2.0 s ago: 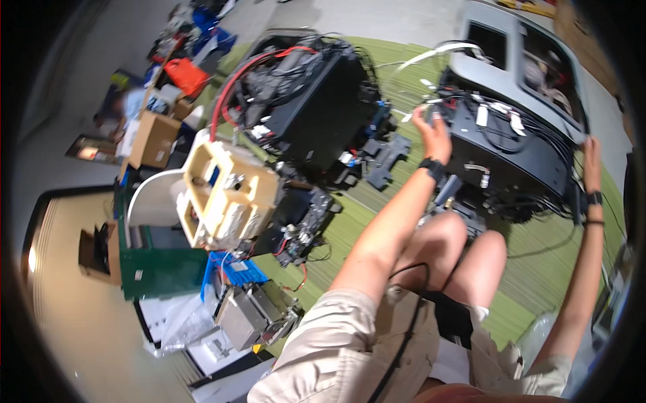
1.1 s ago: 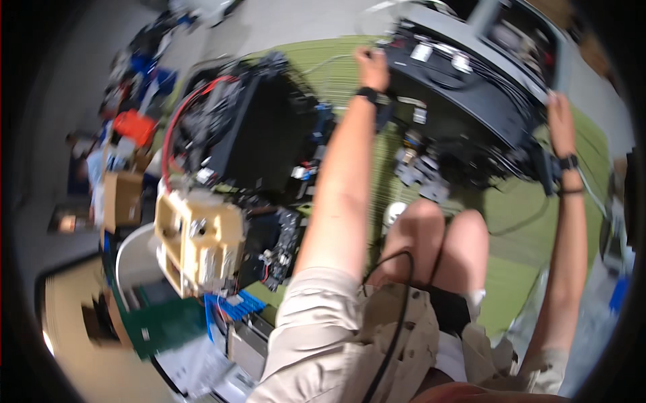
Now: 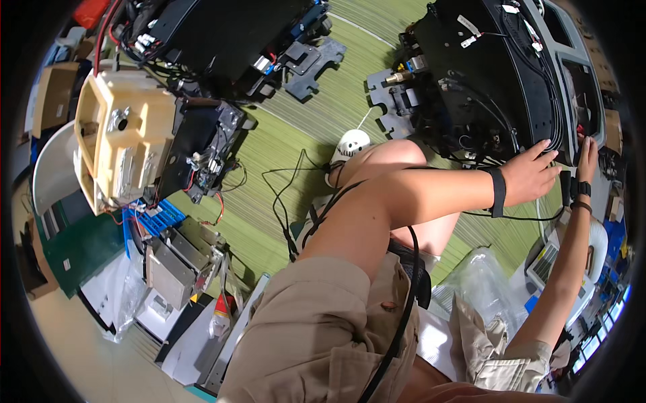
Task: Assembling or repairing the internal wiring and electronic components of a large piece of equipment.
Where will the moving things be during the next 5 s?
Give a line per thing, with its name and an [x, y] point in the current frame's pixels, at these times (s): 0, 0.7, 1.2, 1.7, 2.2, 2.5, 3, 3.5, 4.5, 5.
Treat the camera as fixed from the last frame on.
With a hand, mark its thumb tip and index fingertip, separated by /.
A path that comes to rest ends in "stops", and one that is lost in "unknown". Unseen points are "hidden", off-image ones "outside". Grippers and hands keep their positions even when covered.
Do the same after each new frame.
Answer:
large gray and black machine with open tank and wiring: [510, 81] [517, 104] [502, 108] [480, 113] [491, 121] [486, 123] [478, 126] [489, 115] [504, 114] [504, 114]
black tweezers: hidden hidden hidden hidden hidden hidden hidden hidden [529, 314] [496, 257]
left hand: [542, 187]/[551, 177] [521, 192]/[527, 185] [486, 185]/[489, 177] [439, 163]/[449, 155] [448, 171]/[483, 150] [475, 159]/[492, 151] [466, 156]/[479, 149] [450, 157]/[460, 134] [401, 89]/[407, 66] [495, 136]/[512, 108]
right hand: [587, 139]/[584, 135] [583, 146]/[580, 142] [573, 167]/[570, 169] [574, 196]/[575, 196] [582, 204]/[580, 200] [584, 204]/[580, 194] [576, 200]/[569, 190] [578, 188]/[578, 187] [527, 315]/[529, 316] [494, 262]/[495, 259]

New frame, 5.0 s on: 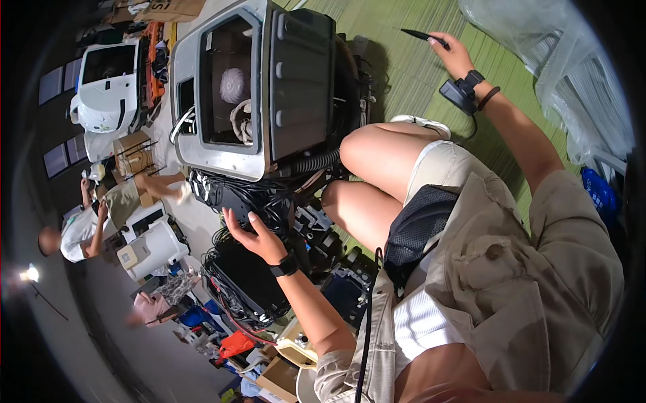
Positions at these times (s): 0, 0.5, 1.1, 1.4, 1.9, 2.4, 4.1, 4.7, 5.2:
black tweezers: [424, 37] [412, 59] [400, 67] [407, 70] [383, 10] [227, 246] [238, 243] [188, 224] [177, 213]
left hand: [248, 215]/[231, 211] [265, 203]/[245, 197] [276, 211]/[246, 206] [278, 209]/[250, 202] [280, 204]/[249, 199] [220, 235]/[223, 209] [242, 230]/[242, 220] [196, 213]/[201, 204] [186, 203]/[195, 204]
right hand: [430, 40]/[430, 34] [419, 58]/[415, 55] [409, 67]/[402, 65] [414, 69]/[407, 67] [397, 26]/[394, 20] [238, 229]/[224, 227] [489, 141]/[490, 141] [465, 165]/[470, 171] [481, 166]/[485, 173]

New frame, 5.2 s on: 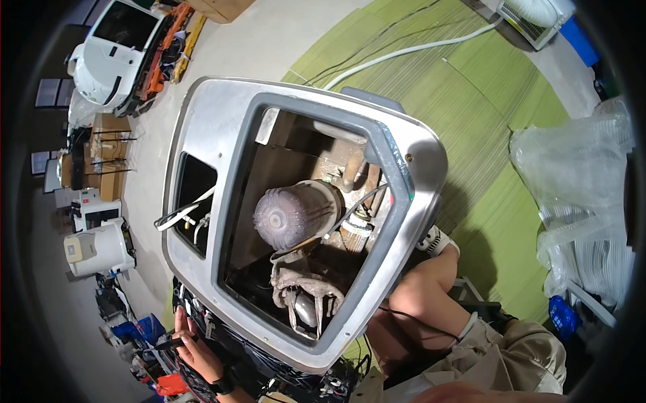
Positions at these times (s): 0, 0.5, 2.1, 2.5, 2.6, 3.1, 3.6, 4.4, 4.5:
black tweezers: [170, 345] outside [553, 273] [545, 234] [545, 223] [499, 219] [457, 178] [441, 181] [441, 182]
left hand: [180, 334]/[192, 336] outside unknown
right hand: [471, 300]/[472, 305] [509, 213]/[507, 214] [532, 290]/[527, 279] [538, 254]/[532, 241] [540, 241]/[534, 227] [504, 227]/[498, 215] [463, 185]/[458, 177] [450, 186]/[445, 183] [449, 187]/[444, 185]

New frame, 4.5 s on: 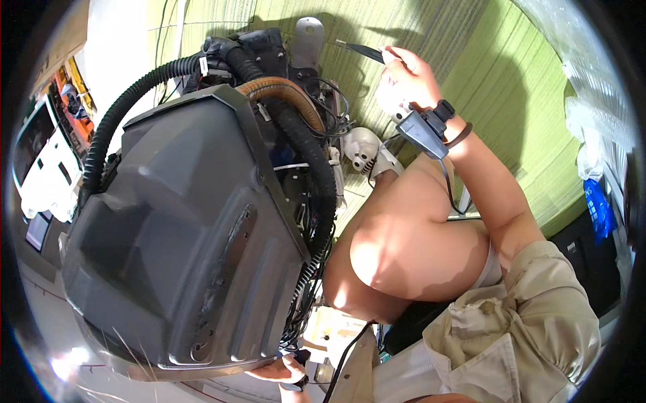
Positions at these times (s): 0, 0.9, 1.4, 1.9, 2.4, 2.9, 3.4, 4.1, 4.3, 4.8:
black tweezers: [368, 52] [372, 85] [359, 112] [386, 100] [365, 111] stops
left hand: [285, 355]/[236, 358] [285, 360]/[234, 362] [286, 362]/[235, 361] [280, 359]/[229, 360] [280, 361]/[231, 363] [280, 364]/[229, 362] [281, 368]/[232, 364] unknown
right hand: [385, 58]/[379, 54] [389, 78]/[383, 77] [369, 106]/[367, 102] [392, 96]/[388, 94] [368, 110]/[362, 105] [372, 106]/[371, 100] [372, 105]/[372, 102] [375, 100]/[376, 101] [372, 103]/[375, 101] [371, 104]/[372, 102]

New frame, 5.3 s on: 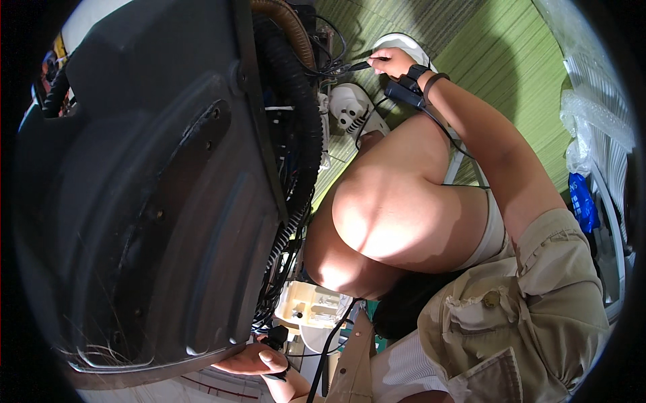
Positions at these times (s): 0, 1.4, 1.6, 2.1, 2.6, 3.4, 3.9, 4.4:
black tweezers: [359, 65] [360, 62] [361, 60] [364, 52] [364, 52] [364, 56] [384, 56] [376, 79]
left hand: [261, 352]/[198, 353] [261, 351]/[201, 357] [261, 351]/[203, 358] [262, 352]/[201, 356] [265, 351]/[201, 357] [264, 349]/[202, 352] [258, 330]/[199, 346] [250, 325]/[196, 350]
right hand: [369, 63]/[369, 61] [369, 59]/[370, 58] [372, 56]/[371, 55] [378, 48]/[373, 48] [377, 50]/[373, 48] [375, 52]/[373, 52] [391, 56]/[387, 52] [371, 86]/[364, 78]

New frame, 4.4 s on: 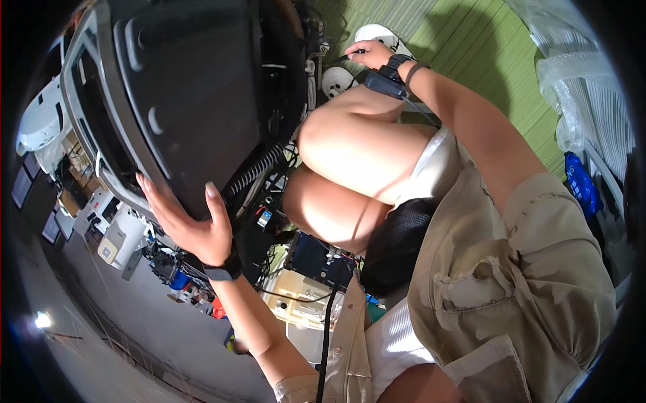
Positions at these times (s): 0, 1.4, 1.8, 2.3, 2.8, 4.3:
black tweezers: [353, 52] [338, 65] [338, 64] [336, 65] [340, 66] [348, 42]
right hand: [349, 57]/[345, 53] [334, 70]/[331, 67] [333, 70]/[332, 66] [332, 69]/[330, 66] [335, 68]/[334, 67] [362, 45]/[358, 44]

